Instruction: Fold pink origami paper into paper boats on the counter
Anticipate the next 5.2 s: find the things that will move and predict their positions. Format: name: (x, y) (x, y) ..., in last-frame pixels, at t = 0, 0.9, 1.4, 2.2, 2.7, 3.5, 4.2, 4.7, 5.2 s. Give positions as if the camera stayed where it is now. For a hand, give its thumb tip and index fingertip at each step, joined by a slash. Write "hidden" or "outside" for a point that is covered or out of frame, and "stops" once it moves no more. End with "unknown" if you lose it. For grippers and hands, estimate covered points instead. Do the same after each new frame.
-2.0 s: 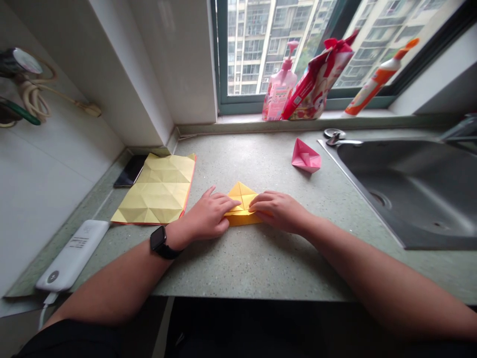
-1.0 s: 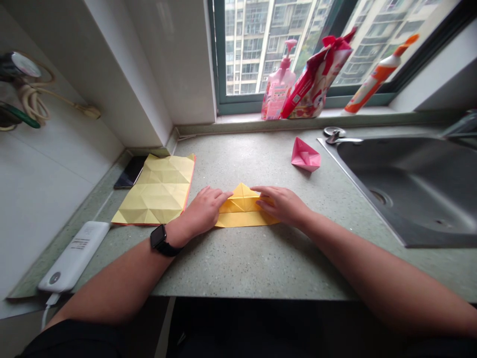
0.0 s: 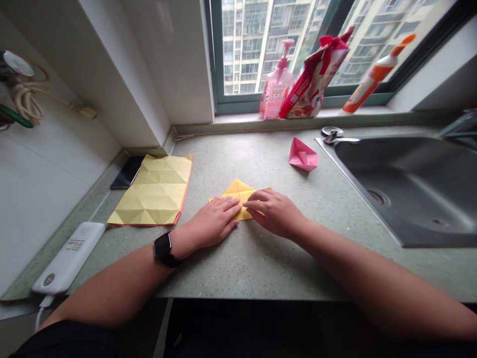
yellow folded origami paper: (242, 202) (244, 202) (244, 201) (240, 201) (238, 202) (243, 201) (242, 196) (249, 191) (249, 205)
left hand: (238, 222)/(245, 209) (238, 224)/(244, 211) (238, 224)/(244, 211) (232, 215)/(233, 212) (211, 211)/(209, 217) (222, 224)/(220, 221) (217, 207)/(220, 210) (225, 219)/(229, 206) (234, 221)/(240, 210)
right hand: (250, 208)/(243, 211) (257, 206)/(259, 215) unknown

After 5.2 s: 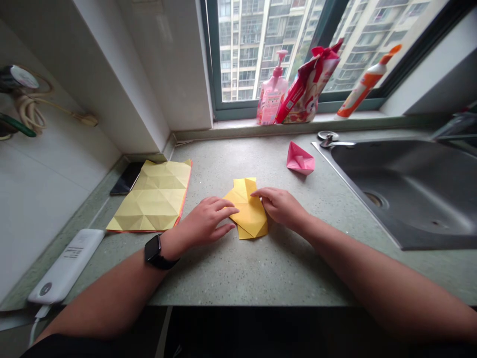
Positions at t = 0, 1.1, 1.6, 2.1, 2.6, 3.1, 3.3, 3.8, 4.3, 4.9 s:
yellow folded origami paper: (248, 209) (237, 207) (234, 208) (238, 207) (238, 205) (238, 204) (240, 204) (239, 200) stops
left hand: (233, 225)/(239, 214) (223, 224)/(233, 219) (219, 223)/(220, 225) (216, 219)/(220, 225) (221, 214)/(214, 221) (217, 206)/(226, 197) (230, 221)/(239, 214) (239, 232)/(243, 216) stops
right hand: (262, 198)/(250, 197) (247, 224)/(236, 220) (250, 220)/(241, 221) (257, 219)/(252, 221) (253, 212)/(255, 216) (257, 204)/(248, 197) (257, 203)/(248, 199) (252, 211)/(245, 210) (249, 215)/(242, 217) (254, 215)/(249, 219)

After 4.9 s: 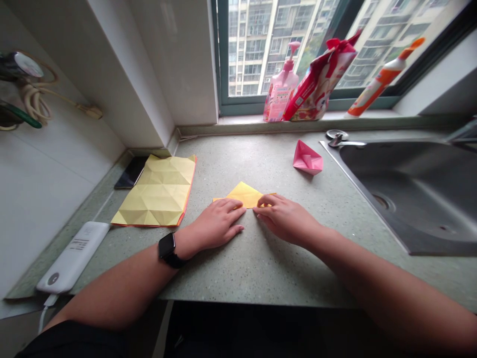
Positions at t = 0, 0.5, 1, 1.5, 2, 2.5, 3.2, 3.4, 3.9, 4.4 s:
left hand: (244, 229)/(248, 213) (242, 228)/(247, 214) (244, 228)/(249, 213) (237, 221)/(241, 212) (222, 213)/(219, 215) (233, 215)/(237, 209) (230, 216)/(232, 216) (229, 214)/(232, 214) (237, 221)/(243, 214) (230, 209)/(233, 211)
right hand: (259, 213)/(254, 217) (276, 210)/(278, 218) (263, 204)/(261, 207) (253, 213)/(246, 212) (261, 214)/(246, 211) (261, 214)/(247, 214) (287, 209)/(282, 216) (270, 208)/(257, 207) (249, 218)/(241, 208) (245, 225)/(240, 210)

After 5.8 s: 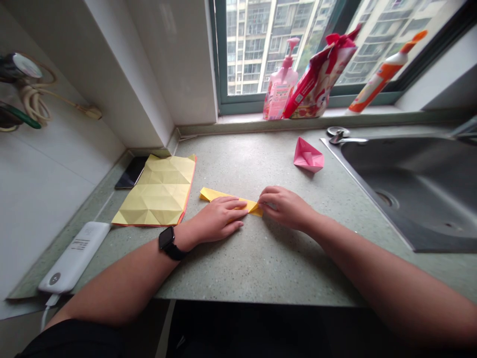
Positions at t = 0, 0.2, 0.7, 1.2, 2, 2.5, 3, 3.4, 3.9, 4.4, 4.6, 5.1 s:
right hand: (261, 205)/(258, 210) (257, 204)/(257, 209) (257, 203)/(256, 205) (251, 208)/(249, 200) (249, 207)/(248, 197) (250, 207)/(248, 197) (251, 207)/(248, 195) (252, 207)/(248, 196) (252, 207)/(247, 196) (260, 203)/(253, 190) stops

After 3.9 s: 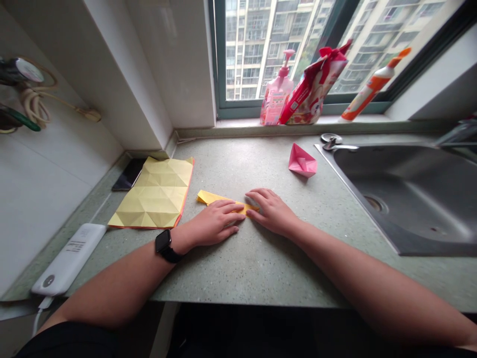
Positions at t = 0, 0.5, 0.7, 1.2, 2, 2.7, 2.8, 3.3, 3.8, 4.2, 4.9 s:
yellow folded origami paper: (227, 202) (229, 203) (229, 204) (230, 203) (229, 203) (232, 209) (232, 211) (239, 205) (236, 194) (236, 193) (241, 194)
right hand: (248, 210)/(243, 199) (255, 206)/(249, 193) (257, 205)/(250, 193) (257, 205)/(250, 193) (257, 205)/(251, 191) (250, 212)/(246, 213) (251, 210)/(247, 212) (257, 202)/(250, 196) (250, 213)/(242, 211) (250, 213)/(241, 209) (246, 221)/(235, 214)

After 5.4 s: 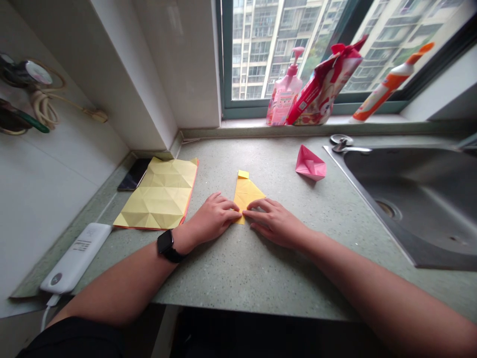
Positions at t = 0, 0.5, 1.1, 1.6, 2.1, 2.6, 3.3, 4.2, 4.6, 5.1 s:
left hand: (235, 219)/(242, 221) (230, 227)/(231, 230) (231, 226)/(231, 228) (232, 225)/(232, 229) (233, 225)/(232, 229) (237, 233)/(235, 220) (235, 224)/(237, 205) (222, 209)/(230, 209) (226, 195)/(219, 202) (220, 193)/(218, 186)
right hand: (251, 224)/(240, 217) (250, 227)/(240, 219) (259, 204)/(253, 198) (261, 205)/(255, 190) (261, 204)/(255, 192) (265, 199)/(257, 192) (268, 193)/(263, 194) (268, 194)/(262, 191) (263, 197)/(261, 191) (268, 195)/(263, 188)

